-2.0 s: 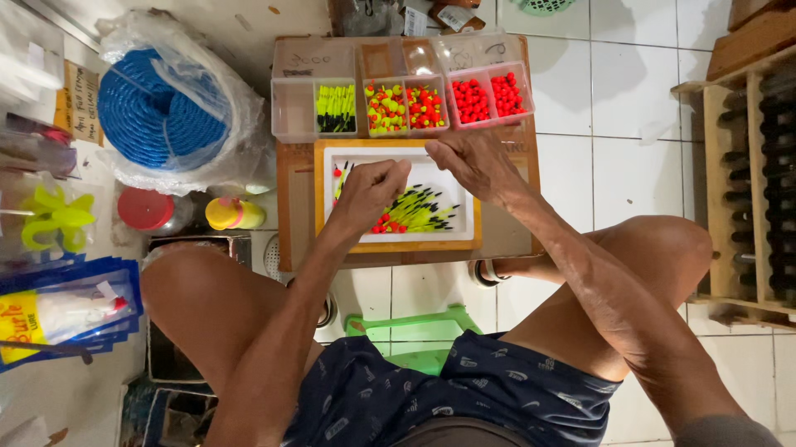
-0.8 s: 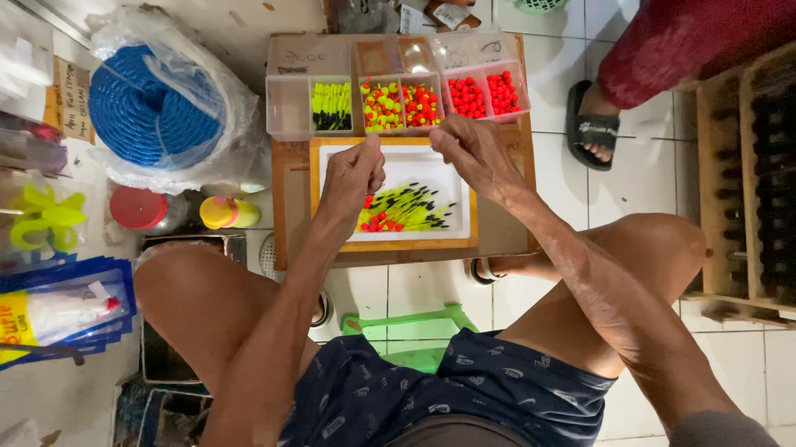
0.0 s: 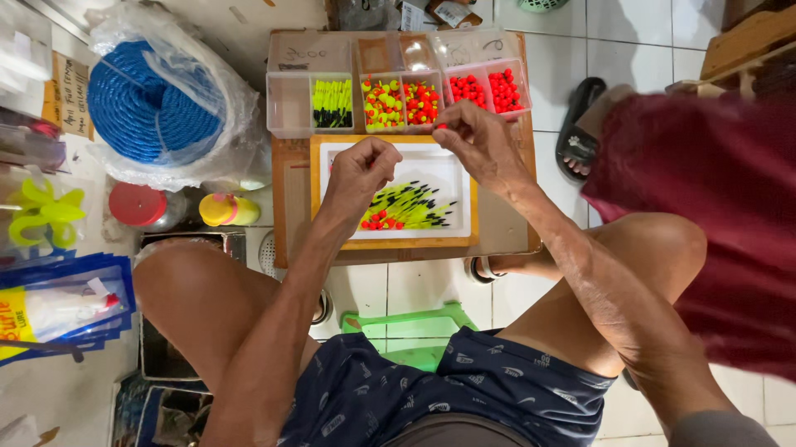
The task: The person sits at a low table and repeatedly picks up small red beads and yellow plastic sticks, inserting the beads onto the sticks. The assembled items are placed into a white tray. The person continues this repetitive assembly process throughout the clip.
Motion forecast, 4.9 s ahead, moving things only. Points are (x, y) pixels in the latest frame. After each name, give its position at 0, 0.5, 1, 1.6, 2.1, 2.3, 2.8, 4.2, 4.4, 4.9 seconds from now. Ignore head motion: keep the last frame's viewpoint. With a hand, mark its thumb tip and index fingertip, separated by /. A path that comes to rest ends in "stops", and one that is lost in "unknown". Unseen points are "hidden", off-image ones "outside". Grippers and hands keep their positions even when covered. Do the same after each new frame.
small red bead: (442, 125) hidden hidden (398, 159) (408, 165) (420, 150) (448, 129) hidden (440, 121) hidden
left hand: (394, 149)/(397, 164) (394, 153)/(393, 164) (387, 146)/(393, 159) (400, 150)/(396, 164) (407, 156)/(400, 178) (377, 144)/(389, 146) (343, 136)/(350, 126) (386, 139)/(379, 174) (389, 146)/(385, 171) (383, 141)/(374, 179)
right hand: (433, 131)/(438, 130) (474, 94)/(478, 91) (512, 83)/(505, 77) (436, 138)/(427, 125) (404, 178)/(405, 168) (416, 158)/(416, 145) (438, 135)/(438, 130) (446, 106)/(452, 133) (438, 128)/(436, 119) (442, 123)/(443, 126)

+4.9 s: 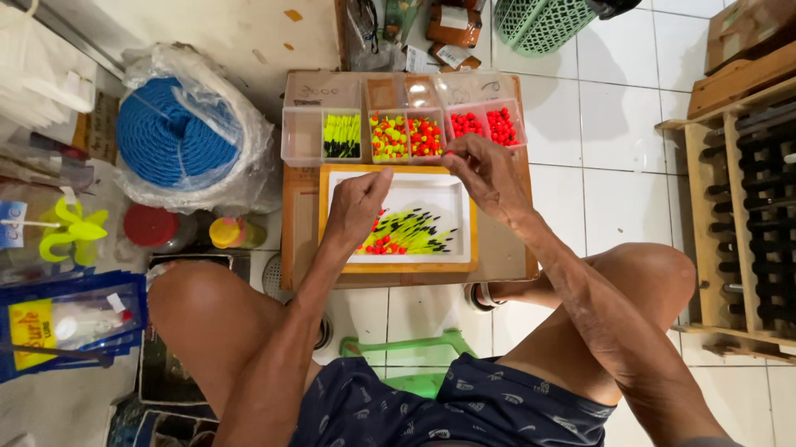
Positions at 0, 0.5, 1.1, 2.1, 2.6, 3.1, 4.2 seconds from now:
left hand: (388, 171)/(379, 206) (391, 169)/(385, 205) (401, 187)/(410, 189) (401, 182)/(395, 199) (402, 182)/(398, 199) (400, 178)/(394, 197) (408, 186)/(403, 195)

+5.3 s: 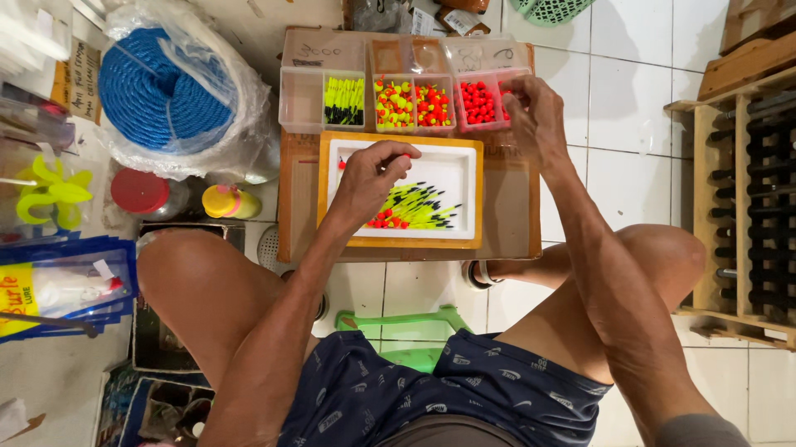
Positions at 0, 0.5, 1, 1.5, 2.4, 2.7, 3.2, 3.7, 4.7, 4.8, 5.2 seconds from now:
small red bead: hidden (518, 86) (487, 105) (451, 126) (456, 128) (459, 126) (463, 122) (436, 132) (386, 152) (388, 155) hidden
left hand: (405, 161)/(419, 160) (401, 156)/(403, 153) (397, 149)/(402, 145) (341, 184)/(348, 174) (343, 177)/(361, 170) (380, 146)/(387, 152) (394, 148)/(364, 167) (395, 157)/(385, 172) (386, 158)/(392, 158) (388, 160)/(393, 162) (390, 155)/(389, 171)
right hand: (511, 99)/(501, 93) (515, 93)/(506, 76) (420, 152)/(411, 141) (448, 133)/(447, 120) (456, 132)/(454, 124) (452, 133)/(456, 139) (457, 127)/(459, 124) (480, 106)/(482, 109) (549, 65)/(545, 73) (559, 60)/(549, 88) (543, 67)/(540, 74)

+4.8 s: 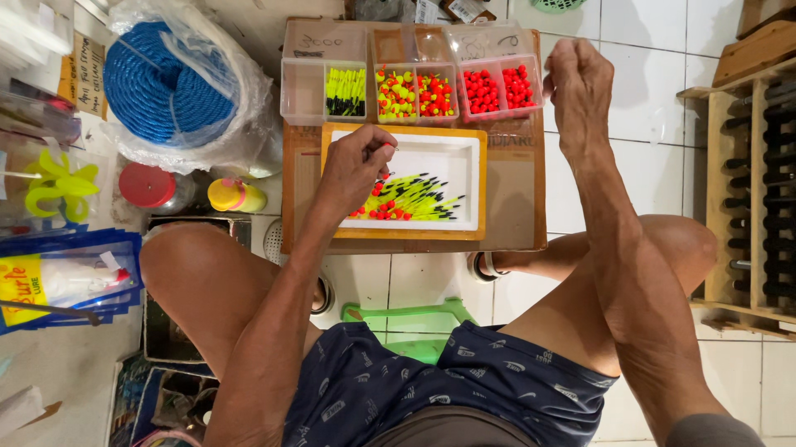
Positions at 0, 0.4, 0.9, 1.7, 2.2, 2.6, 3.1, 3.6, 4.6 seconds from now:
small red bead: (388, 145) hidden hidden hidden hidden hidden (481, 98) hidden hidden
left hand: (388, 151)/(394, 153) (390, 146)/(389, 162) (391, 148)/(390, 162) (405, 154)/(405, 150) (387, 139)/(395, 132) (330, 160)/(360, 151) (361, 178)/(376, 183) (393, 145)/(378, 166) (399, 146)/(387, 158)
right hand: (562, 45)/(552, 74) (546, 53)/(544, 60) (538, 70)/(536, 76) (498, 96)/(481, 87) (427, 140)/(418, 135) (481, 94)/(467, 89) (470, 107)/(475, 95) (488, 91)/(496, 123) (479, 98)/(482, 102)

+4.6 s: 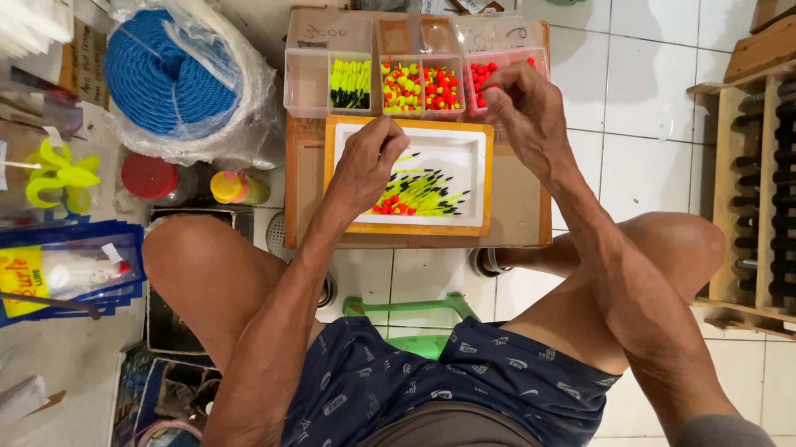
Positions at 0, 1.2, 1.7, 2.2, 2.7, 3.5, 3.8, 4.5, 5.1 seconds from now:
small red bead: hidden (410, 148) (482, 99) (567, 41) hidden hidden hidden hidden (459, 114)
left hand: (406, 139)/(393, 152) (413, 152)/(407, 161) (413, 147)/(418, 155) (399, 127)/(396, 159) (404, 138)/(398, 151) (416, 147)/(415, 138) (415, 145)/(417, 127) (365, 180)/(382, 181) (402, 148)/(380, 166)
right hand: (489, 91)/(492, 95) (483, 94)/(492, 98) (492, 85)/(498, 93) (558, 43)/(561, 47) (540, 55)/(552, 79) (510, 110)/(498, 85) (415, 154)/(413, 147) (454, 118)/(453, 115) (451, 125)/(452, 117)

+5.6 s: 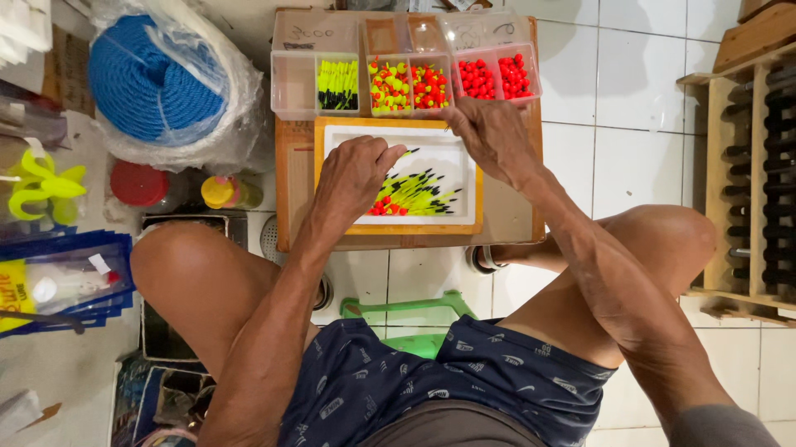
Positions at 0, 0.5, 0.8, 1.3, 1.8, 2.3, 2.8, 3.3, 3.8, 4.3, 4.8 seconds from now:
left hand: (400, 146)/(379, 170) (397, 138)/(378, 173) (395, 137)/(388, 161) (395, 137)/(373, 157) (397, 143)/(369, 162) (394, 147)/(390, 156) (390, 151)/(389, 158) (379, 132)/(379, 143) (377, 132)/(378, 140) (379, 139)/(382, 136) (365, 124)/(368, 131)
right hand: (449, 113)/(459, 131) (424, 141)/(434, 150) (428, 129)/(440, 147) (544, 43)/(530, 64) (524, 50)/(520, 70) (559, 17)/(557, 63) (547, 37)/(549, 81) (553, 24)/(549, 72) (551, 32)/(548, 78) (545, 51)/(557, 80) (532, 60)/(532, 64)

